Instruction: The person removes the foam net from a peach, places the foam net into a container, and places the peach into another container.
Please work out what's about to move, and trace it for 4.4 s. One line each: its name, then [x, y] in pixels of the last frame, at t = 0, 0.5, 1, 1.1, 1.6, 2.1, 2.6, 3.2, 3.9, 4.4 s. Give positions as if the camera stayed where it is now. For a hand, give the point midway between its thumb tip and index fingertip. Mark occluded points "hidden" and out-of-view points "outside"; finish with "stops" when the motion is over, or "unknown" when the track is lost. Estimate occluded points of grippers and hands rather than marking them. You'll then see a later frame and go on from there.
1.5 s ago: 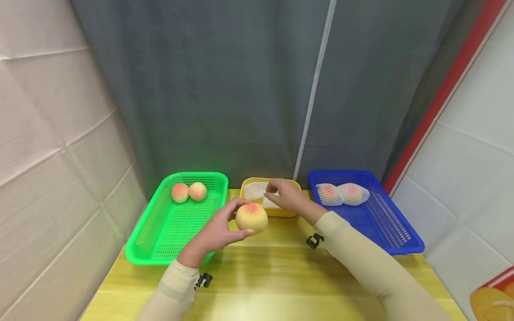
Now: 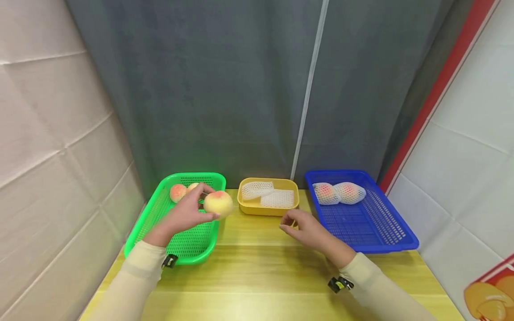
yellow-pink peach: [218, 204] [193, 191] [180, 191] [178, 191] [180, 196] [176, 208] stops
left hand: [216, 208] [189, 192] [177, 189] [176, 189] [176, 195] [174, 208] [173, 208] [172, 204] [227, 199] [268, 227]
right hand: [281, 229] [283, 230] [286, 231] [286, 231] [285, 235] [285, 237] [284, 238] [283, 240] [282, 237] [282, 235]

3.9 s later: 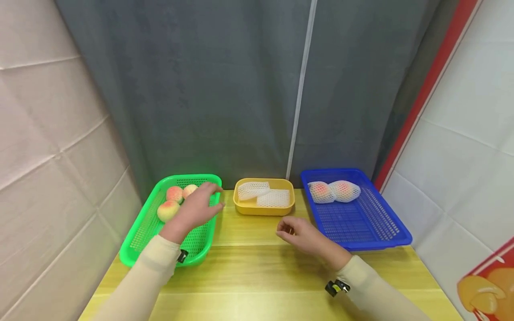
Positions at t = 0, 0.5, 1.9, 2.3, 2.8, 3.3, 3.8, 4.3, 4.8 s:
left hand: [222, 199] [263, 227] [326, 225] [348, 232] [354, 233] [353, 234] [352, 236] stops
right hand: [278, 235] [277, 234] [333, 209] [341, 205] [347, 195] [340, 188] stops

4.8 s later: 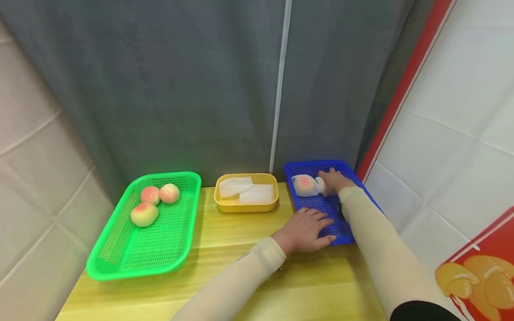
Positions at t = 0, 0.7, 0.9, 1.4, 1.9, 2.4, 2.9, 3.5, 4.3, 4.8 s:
yellow-pink peach: [324, 185] [329, 174] [329, 172] [328, 175] [305, 188] [268, 205] [254, 211] [248, 234] [246, 236] [253, 234]
white foam net: [321, 185] [327, 175] [327, 173] [325, 175] [303, 188] [266, 205] [252, 211] [246, 234] [244, 236] [251, 234]
left hand: [335, 232] [335, 233] [334, 230] [334, 231] [291, 212] [232, 209] [227, 208] [231, 212] [235, 216] [233, 222]
right hand: [322, 184] [329, 176] [329, 173] [327, 176] [304, 191] [267, 207] [254, 215] [247, 237] [242, 236] [254, 229]

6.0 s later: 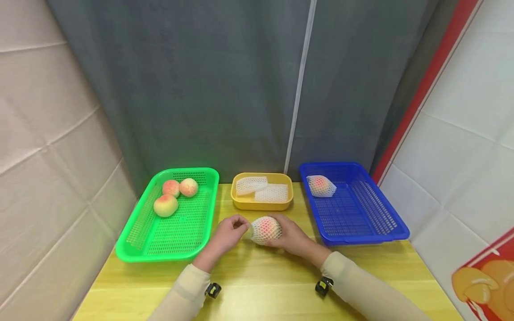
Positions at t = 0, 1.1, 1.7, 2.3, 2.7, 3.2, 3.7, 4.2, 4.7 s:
yellow-pink peach: [267, 230] [270, 208] [267, 212] [265, 212] [265, 211] [264, 212] [257, 211] [247, 208] [234, 205]
white foam net: [265, 230] [268, 208] [267, 212] [267, 211] [266, 210] [266, 211] [269, 209] [275, 209] [255, 180]
left hand: [248, 227] [253, 212] [259, 215] [261, 215] [260, 215] [259, 216] [256, 212] [246, 208] [232, 203]
right hand: [265, 230] [266, 211] [264, 215] [263, 214] [263, 215] [264, 215] [273, 214] [281, 212] [263, 181]

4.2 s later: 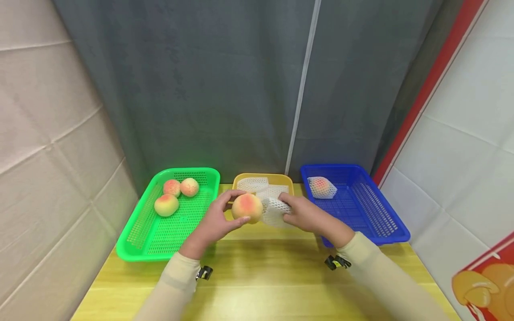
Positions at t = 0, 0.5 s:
yellow-pink peach: [247, 209] [235, 205]
white foam net: [275, 210] [255, 180]
left hand: [247, 208] [233, 204]
right hand: [281, 213] [264, 182]

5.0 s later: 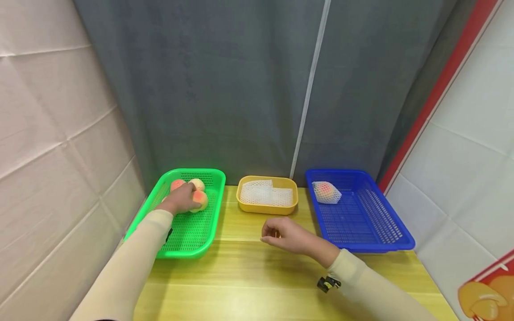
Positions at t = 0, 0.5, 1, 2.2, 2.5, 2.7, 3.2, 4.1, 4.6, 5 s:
left hand: [196, 199] [193, 201] [193, 202] [262, 225] [265, 227] [269, 225] [299, 221] [353, 237] [356, 239] [357, 239]
right hand: [262, 242] [261, 244] [260, 244] [274, 237] [276, 236] [280, 232] [314, 215] [342, 198] [338, 189] [324, 188]

